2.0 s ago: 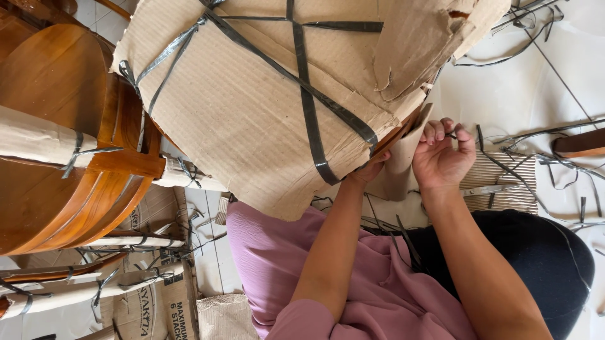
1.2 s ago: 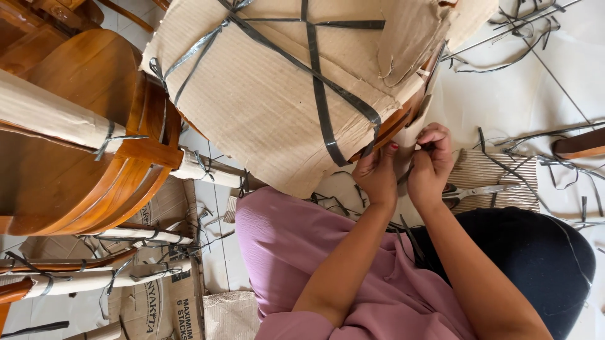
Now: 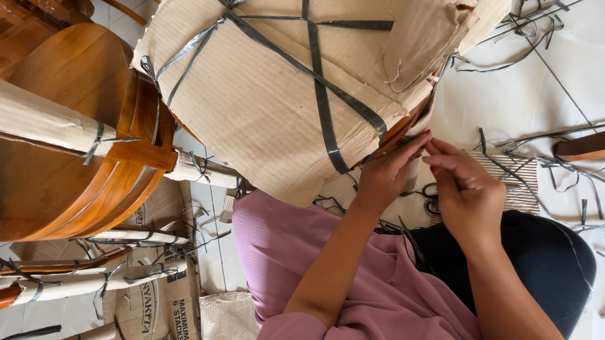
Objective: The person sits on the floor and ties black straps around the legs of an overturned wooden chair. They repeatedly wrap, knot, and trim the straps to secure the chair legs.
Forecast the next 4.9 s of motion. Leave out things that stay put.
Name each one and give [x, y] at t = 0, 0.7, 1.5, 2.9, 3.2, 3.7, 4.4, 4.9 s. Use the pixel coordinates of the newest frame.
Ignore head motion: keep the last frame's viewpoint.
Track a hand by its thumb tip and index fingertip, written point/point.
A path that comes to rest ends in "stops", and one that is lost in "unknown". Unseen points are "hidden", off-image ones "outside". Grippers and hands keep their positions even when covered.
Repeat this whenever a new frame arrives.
black plastic strap: [423, 154] [413, 163] [424, 184] [414, 158] [410, 160] [408, 155] [418, 157] [411, 156]
left hand: [413, 152]/[425, 137] [407, 156]/[409, 144] [426, 173]/[440, 156] [415, 163]/[408, 154] [407, 158]/[401, 154] [406, 163]/[398, 160] [404, 155]/[398, 155] [402, 156]/[399, 160]
right hand: [437, 167]/[425, 160] [437, 169]/[428, 145] [415, 168]/[406, 161] [412, 146]/[412, 148] [413, 155]/[409, 154] [423, 157]/[414, 151] [429, 164]/[427, 154] [426, 154]/[426, 162]

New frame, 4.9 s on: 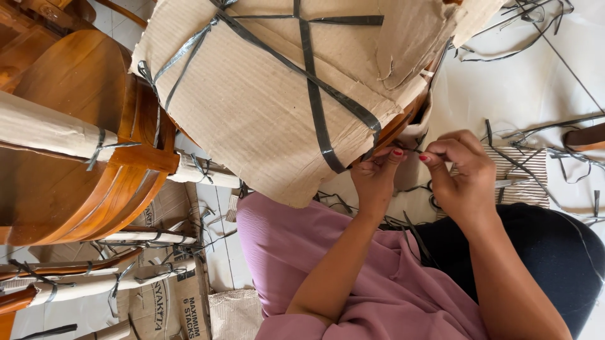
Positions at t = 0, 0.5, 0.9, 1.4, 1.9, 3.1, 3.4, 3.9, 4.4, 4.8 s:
black plastic strap: [412, 150] [406, 141] [409, 137] [420, 140] [408, 138] [410, 140] [407, 143] [405, 144] [400, 147] [407, 144]
left hand: [403, 150]/[401, 154] [388, 149]/[379, 170] [401, 154]/[389, 148] [413, 144]/[408, 141] [410, 143]/[416, 139] [409, 153]/[409, 147] [406, 152]/[400, 149] [409, 151]/[400, 147] [404, 140]/[394, 143] [397, 160]/[395, 162]
right hand: [426, 148]/[426, 156] [438, 119]/[432, 132] [433, 110]/[430, 120] [429, 147]/[431, 150] [409, 148]/[408, 145] [423, 144]/[416, 146] [422, 145]/[412, 145] [414, 145]/[412, 148] [408, 147]/[408, 148] [434, 130]/[427, 137]

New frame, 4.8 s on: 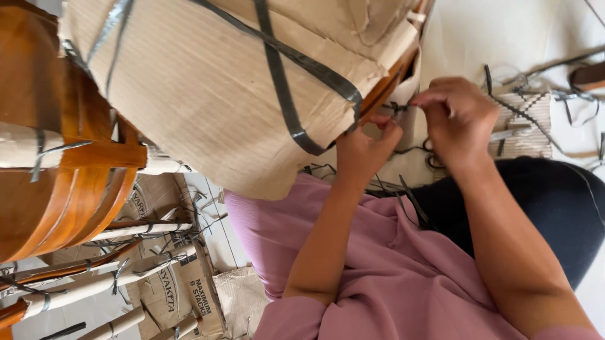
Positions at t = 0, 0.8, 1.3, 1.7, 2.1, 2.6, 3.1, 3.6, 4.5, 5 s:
black plastic strap: [412, 149] [406, 166] [425, 125] [451, 128] [425, 144] [481, 77] [427, 103] [422, 113] [385, 153] [390, 142]
left hand: [388, 128]/[386, 130] [363, 163]/[363, 155] [385, 169]/[391, 159] [420, 158]/[431, 165] [400, 146]/[406, 159] [370, 134]/[370, 132] [392, 126]/[388, 115] [351, 134]/[354, 135] [394, 146]/[400, 141] [386, 139]/[389, 134]
right hand: [428, 88]/[421, 98] [416, 157]/[424, 150] [437, 136]/[438, 138] [465, 99]/[469, 102] [452, 144]/[442, 154] [488, 85]/[483, 85] [421, 102]/[426, 110] [430, 119]/[426, 121] [388, 159]/[389, 159] [401, 142]/[398, 144]

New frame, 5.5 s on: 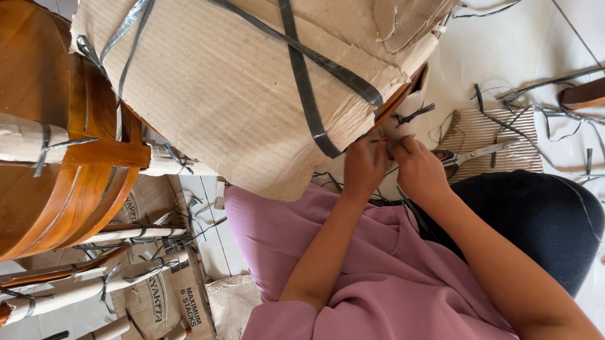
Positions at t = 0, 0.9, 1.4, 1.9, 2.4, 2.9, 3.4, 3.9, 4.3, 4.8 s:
black plastic strap: [386, 142] [393, 141] [405, 143] [405, 140] [399, 145] stops
left hand: [380, 142]/[371, 135] [367, 149]/[378, 143] [388, 151]/[397, 158] [390, 145]/[405, 143] [385, 146]/[393, 144] [383, 141]/[390, 140] [387, 144]/[393, 139] [391, 149]/[383, 130] [396, 150]/[385, 132] [387, 146]/[383, 140]
right hand: [403, 158]/[396, 154] [416, 139]/[412, 141] [420, 141]/[419, 143] [410, 150]/[404, 149] [409, 144]/[404, 143] [409, 155]/[405, 149] [406, 147]/[400, 147] [404, 148]/[402, 148] [405, 147]/[403, 147] [414, 145]/[411, 146]

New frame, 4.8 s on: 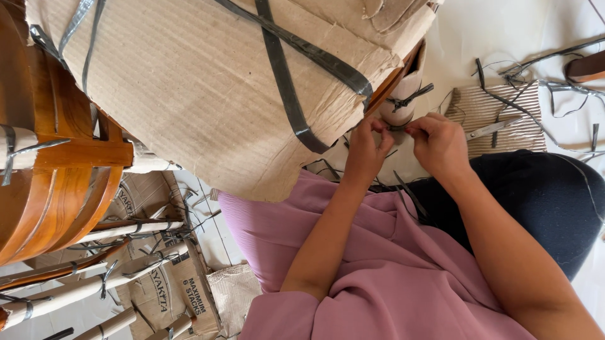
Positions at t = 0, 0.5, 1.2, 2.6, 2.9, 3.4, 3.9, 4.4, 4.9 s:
thin black plastic strap: [405, 187] [405, 187] [414, 193] [395, 155] [347, 148] [366, 150] [366, 149] [368, 143] [365, 154]
left hand: [383, 133]/[379, 126] [382, 152]/[381, 155] [412, 174]/[410, 172] [351, 152]/[352, 144] [360, 178]/[359, 168] [368, 149]/[366, 150] [368, 143]/[366, 142] [377, 143]/[376, 141] [360, 164]/[356, 161]
right hand: [411, 130]/[408, 132] [424, 137]/[427, 139] [416, 185]/[413, 187] [452, 135]/[450, 143] [429, 148]/[427, 156] [406, 175]/[411, 173] [374, 189]/[375, 185] [372, 162]/[378, 170] [380, 158]/[379, 162]

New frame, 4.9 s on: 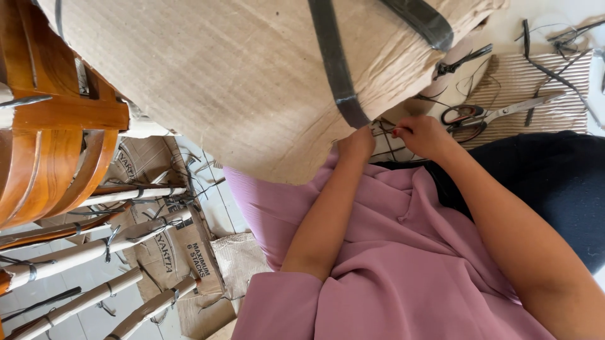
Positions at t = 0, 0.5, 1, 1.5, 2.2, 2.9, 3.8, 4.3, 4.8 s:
thin black plastic strap: [384, 123] [381, 122] [383, 128] [401, 119] [485, 71] [443, 89] [420, 93] [421, 119] [407, 118]
left hand: [375, 134]/[370, 130] [385, 105]/[369, 107] [368, 105]/[385, 104] [382, 106]/[391, 102] [387, 111]/[386, 108] [395, 102]/[394, 101] [395, 104]/[394, 89] [393, 115]/[404, 113] [383, 130]/[395, 132]
right hand: [397, 128]/[396, 132] [414, 121]/[406, 123] [431, 131]/[424, 134] [415, 120]/[402, 117] [514, 77]/[512, 76] [450, 84]/[443, 82] [448, 90]/[434, 86] [452, 101]/[441, 99] [429, 124]/[428, 127]

